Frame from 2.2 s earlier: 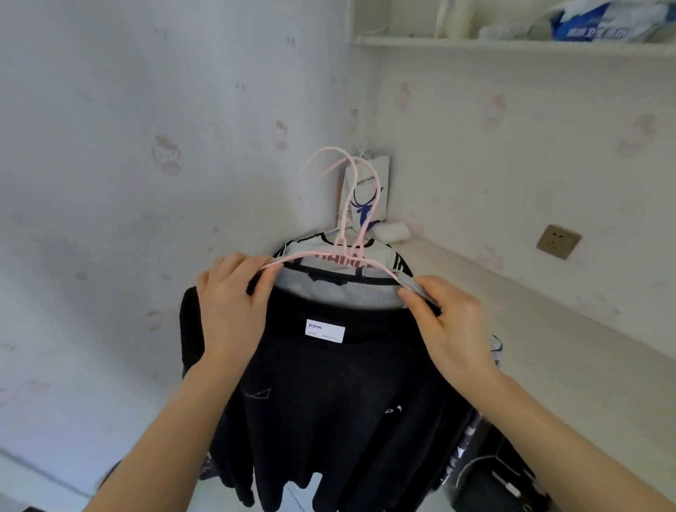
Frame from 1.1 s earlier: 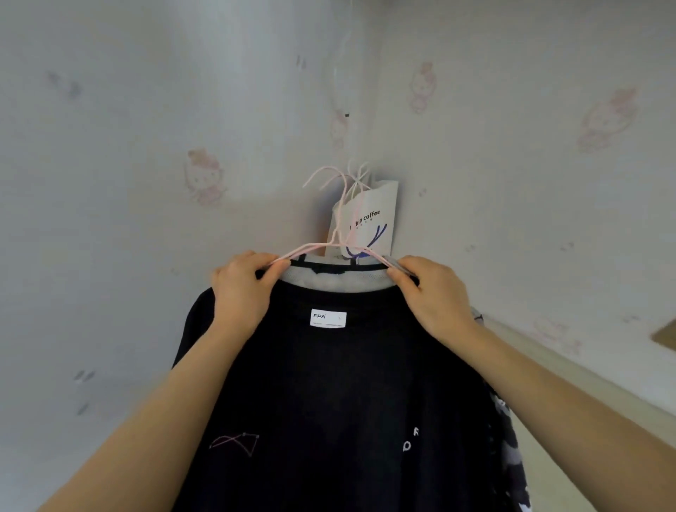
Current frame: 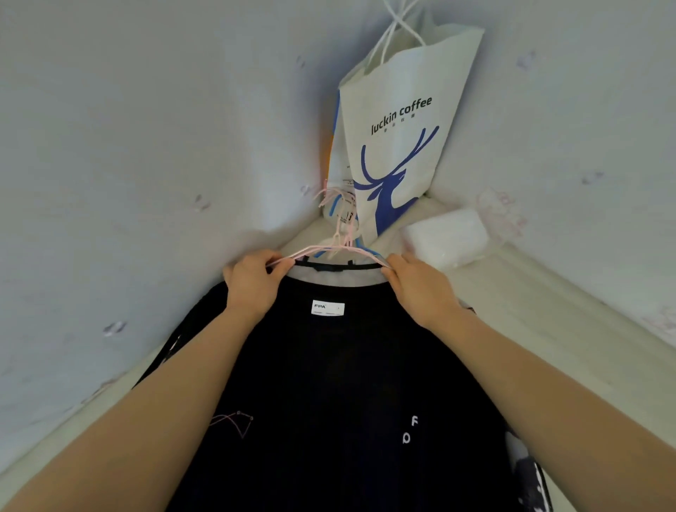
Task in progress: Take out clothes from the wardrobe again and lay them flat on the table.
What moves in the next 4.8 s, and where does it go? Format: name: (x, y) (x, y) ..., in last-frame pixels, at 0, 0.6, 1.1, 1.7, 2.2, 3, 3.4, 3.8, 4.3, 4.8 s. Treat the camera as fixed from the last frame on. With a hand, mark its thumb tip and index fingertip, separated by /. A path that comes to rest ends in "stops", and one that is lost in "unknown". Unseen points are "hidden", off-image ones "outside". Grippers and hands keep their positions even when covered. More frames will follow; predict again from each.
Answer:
black sweatshirt bunch on pink hangers: (330, 406) (328, 428) outside stops
left hand: (287, 257)/(283, 263) (266, 286)/(268, 267) (262, 391)/(270, 356) outside outside unknown
right hand: (383, 266)/(390, 268) (396, 288)/(398, 265) (412, 414)/(418, 367) outside unknown

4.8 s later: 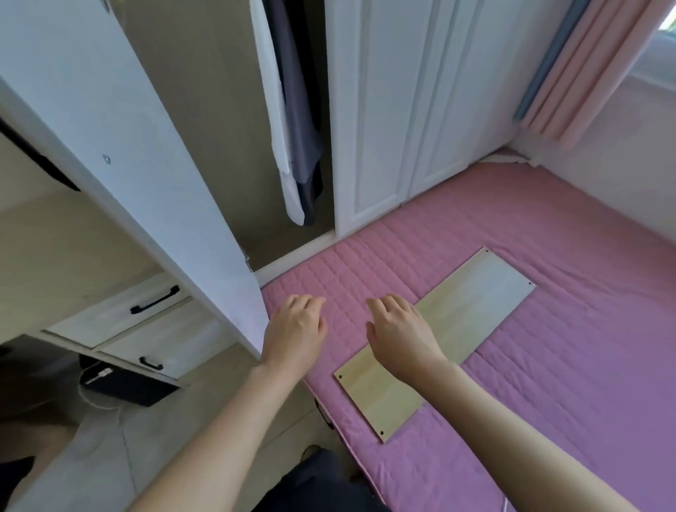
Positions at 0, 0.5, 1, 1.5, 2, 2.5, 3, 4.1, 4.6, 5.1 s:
white and gray T-shirts on hangers: (290, 111) (290, 111) (290, 111) (290, 111) (284, 79) (283, 59) (287, 47) (288, 113) (298, 151) (312, 180)
left hand: (324, 314)/(323, 295) (307, 179)/(306, 169) (284, 74)/(282, 69) outside outside outside outside outside (242, 2)/(257, 8) outside
right hand: (373, 321)/(371, 309) (352, 192)/(351, 178) (323, 88)/(322, 76) outside outside outside outside outside (280, 14)/(275, 24) (286, 13)/(281, 34)

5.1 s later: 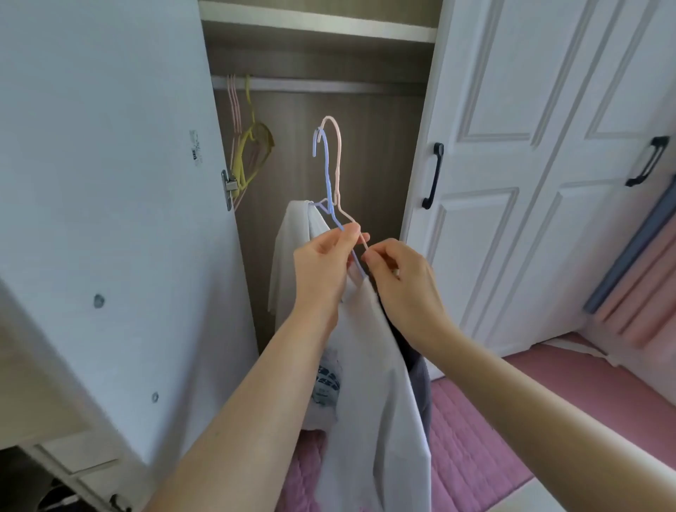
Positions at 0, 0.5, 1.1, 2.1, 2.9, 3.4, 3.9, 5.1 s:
white and gray T-shirts on hangers: (361, 375) outside outside hidden hidden hidden hidden hidden
left hand: (356, 224)/(367, 233) (422, 370)/(438, 393) outside unknown
right hand: (373, 253)/(365, 266) (424, 403)/(410, 437) outside unknown

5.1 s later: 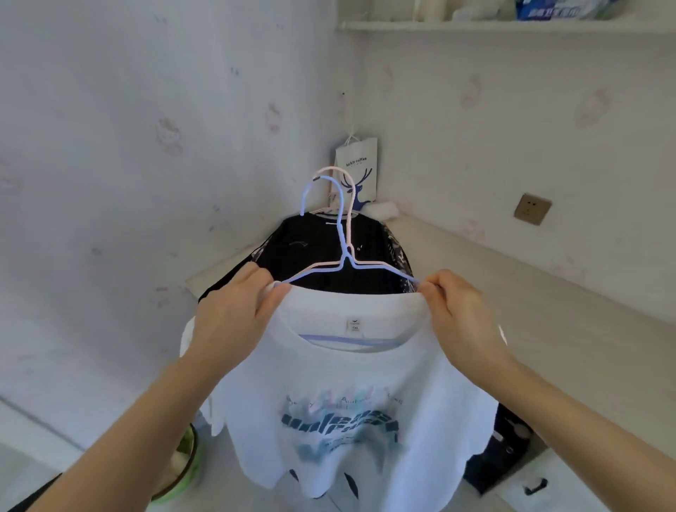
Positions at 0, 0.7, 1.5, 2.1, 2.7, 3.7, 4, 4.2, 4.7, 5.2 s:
white and gray T-shirts on hangers: (343, 412) (342, 287) (335, 267) (336, 309) (330, 292) (332, 306) (329, 312) stops
left hand: (283, 283)/(263, 301) (305, 146)/(295, 157) (304, 168)/(300, 175) (291, 221)/(290, 224) (287, 200)/(284, 205) (311, 224)/(308, 218) (310, 225)/(309, 217) (311, 226)/(307, 218) (330, 225)/(328, 225) (336, 266)/(337, 263)
right hand: (426, 281)/(422, 297) (416, 155)/(410, 167) (371, 168)/(368, 172) (364, 209)/(363, 212) (359, 194)/(359, 198) (359, 215)/(360, 212) (357, 222)/(360, 218) (361, 226)/(362, 217) (370, 235)/(367, 228) (365, 278)/(366, 275)

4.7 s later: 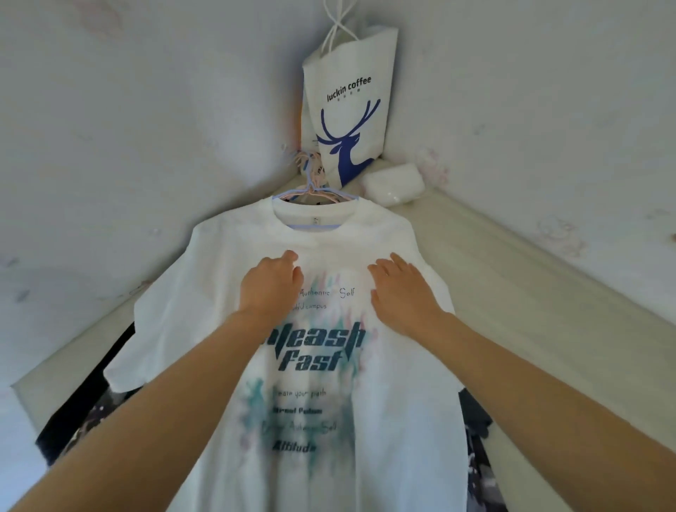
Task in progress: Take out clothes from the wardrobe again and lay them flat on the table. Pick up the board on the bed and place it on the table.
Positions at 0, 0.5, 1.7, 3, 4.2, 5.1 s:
left hand: (294, 265)/(292, 254) (304, 423)/(308, 396) outside unknown
right hand: (378, 286)/(372, 263) (370, 457)/(373, 428) unknown

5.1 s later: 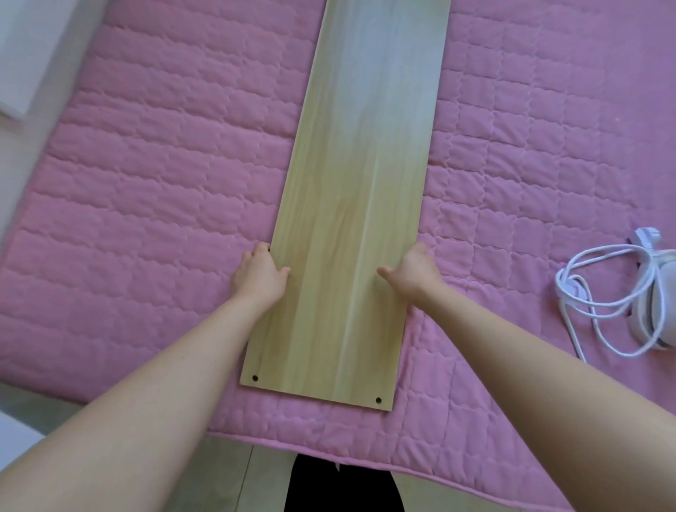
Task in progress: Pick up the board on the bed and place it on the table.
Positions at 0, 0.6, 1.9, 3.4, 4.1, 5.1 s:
long wooden board: (354, 185) (353, 263) (335, 328) (403, 321) outside hidden
left hand: (286, 268)/(265, 249) (270, 376)/(255, 361) (292, 333)/(262, 300) (369, 399)/(353, 394) outside unknown
right hand: (381, 266)/(414, 252) (396, 371)/(414, 356) (381, 335)/(412, 318) (389, 297)/(373, 304) outside unknown

